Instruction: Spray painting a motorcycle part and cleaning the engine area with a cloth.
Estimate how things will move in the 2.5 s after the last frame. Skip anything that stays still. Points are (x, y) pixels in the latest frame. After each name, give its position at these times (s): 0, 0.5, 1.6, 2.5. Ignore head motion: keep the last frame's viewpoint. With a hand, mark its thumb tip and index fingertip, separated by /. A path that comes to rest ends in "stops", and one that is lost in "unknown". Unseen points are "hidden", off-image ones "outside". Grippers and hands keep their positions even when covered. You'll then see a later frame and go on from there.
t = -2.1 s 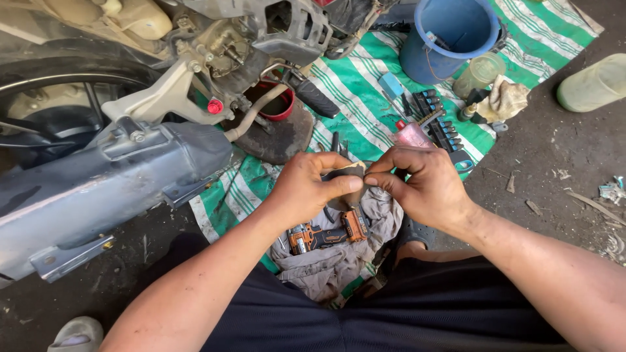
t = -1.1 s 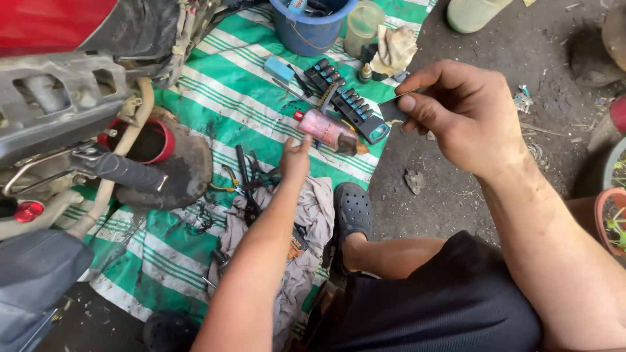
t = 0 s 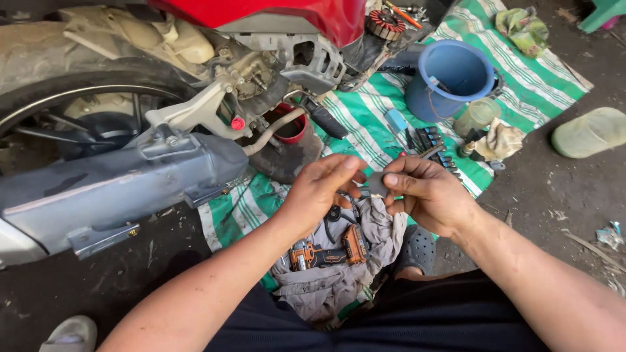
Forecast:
small folded sandpaper piece: (378, 183) (381, 169) (384, 161) (392, 154)
left hand: (361, 165)/(366, 166) (360, 155)/(374, 180) (378, 162)/(383, 155) (383, 175)/(365, 122)
right hand: (388, 177)/(385, 173) (387, 174)/(390, 165) (399, 180)/(409, 140) (395, 165)/(397, 163)

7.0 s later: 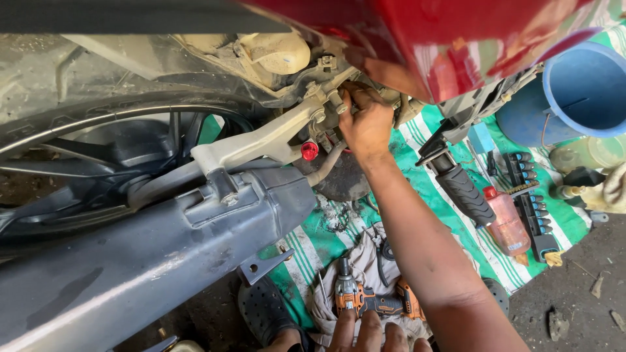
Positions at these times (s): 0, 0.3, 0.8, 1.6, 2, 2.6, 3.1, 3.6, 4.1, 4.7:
right hand: (343, 91)/(340, 88) (343, 97)/(340, 89) (350, 89)/(354, 80) (344, 114)/(354, 107) (348, 118)/(356, 91) (347, 110)/(350, 94) (350, 92)/(349, 81) (341, 79)/(349, 88) (349, 94)/(348, 89) (335, 85)/(347, 86)

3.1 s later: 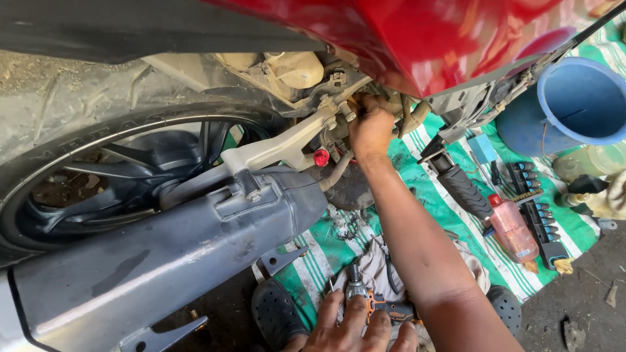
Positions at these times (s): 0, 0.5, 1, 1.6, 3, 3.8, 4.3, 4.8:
left hand: (413, 335)/(385, 317) (405, 336)/(396, 323) (403, 332)/(404, 321) (403, 344)/(405, 327) (399, 336)/(406, 325) (405, 331)/(402, 319) (407, 345)/(400, 321) (405, 331)/(402, 318)
right hand: (356, 105)/(355, 95) (348, 94)/(355, 102) (356, 107)/(355, 103) (343, 100)/(353, 100) (357, 119)/(357, 96) (357, 117)/(361, 116) (359, 116)/(359, 113) (358, 116)/(351, 99)

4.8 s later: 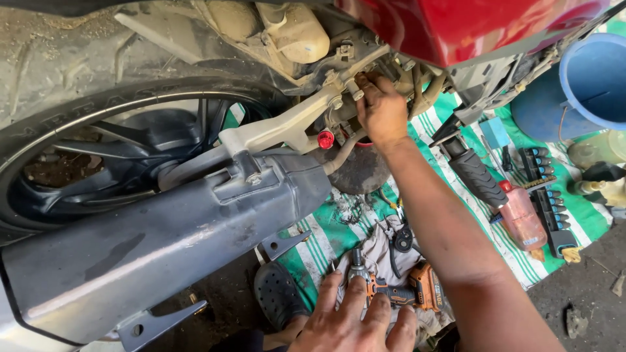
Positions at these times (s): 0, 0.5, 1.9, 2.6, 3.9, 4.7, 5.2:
small folded sandpaper piece: (363, 79) (363, 79) hidden hidden hidden hidden (382, 98)
left hand: (406, 322)/(404, 309) (407, 317)/(406, 307) (404, 324)/(400, 309) (401, 323)/(407, 307) (395, 333)/(408, 309) (391, 322)/(396, 315) (401, 338)/(405, 311)
right hand: (364, 96)/(357, 77) (365, 97)/(362, 81) (365, 98)/(356, 77) (360, 82)/(358, 75) (358, 104)/(356, 80) (361, 79)/(364, 72) (376, 112)/(372, 109)

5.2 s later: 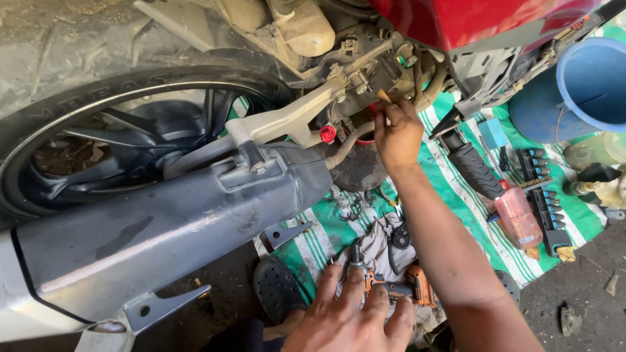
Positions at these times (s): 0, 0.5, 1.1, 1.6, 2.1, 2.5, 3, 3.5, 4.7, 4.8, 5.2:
small folded sandpaper piece: (383, 97) (391, 91) (370, 72) (366, 75) (362, 78) (359, 80) hidden hidden hidden hidden hidden
left hand: (401, 326)/(405, 301) (396, 325)/(401, 299) (398, 310)/(402, 292) (403, 304)/(402, 291) (406, 304)/(405, 289) (405, 319)/(402, 288) (396, 313)/(402, 290) (404, 312)/(400, 295) (404, 322)/(394, 294) (399, 323)/(399, 295) (404, 322)/(399, 295)
right hand: (378, 110)/(374, 107) (397, 99)/(393, 90) (377, 90)/(361, 79) (377, 99)/(364, 81) (370, 102)/(360, 71) (361, 103)/(363, 109) (383, 111)/(397, 120) (372, 85)/(374, 76) (372, 81)/(366, 79) stops

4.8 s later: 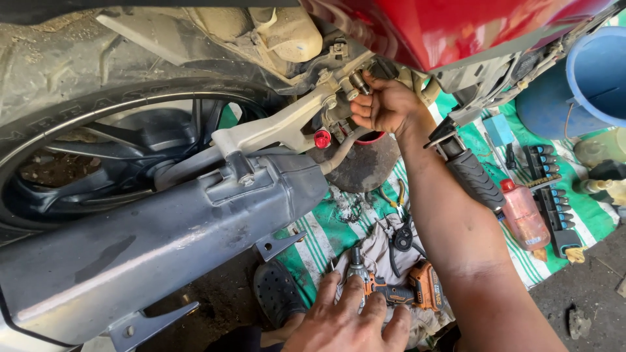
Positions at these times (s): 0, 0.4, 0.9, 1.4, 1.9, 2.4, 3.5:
left hand: (393, 333)/(393, 305) (398, 333)/(393, 305) (394, 325)/(398, 305) (393, 332)/(409, 313) (392, 341)/(402, 302) outside/(395, 293) (361, 83)/(351, 101)
right hand: (368, 78)/(362, 77) (364, 77)/(363, 77) (362, 102)/(370, 88) (358, 81)/(353, 83) (358, 76)/(362, 80) (347, 95)/(358, 100) (481, 329)/(459, 285)

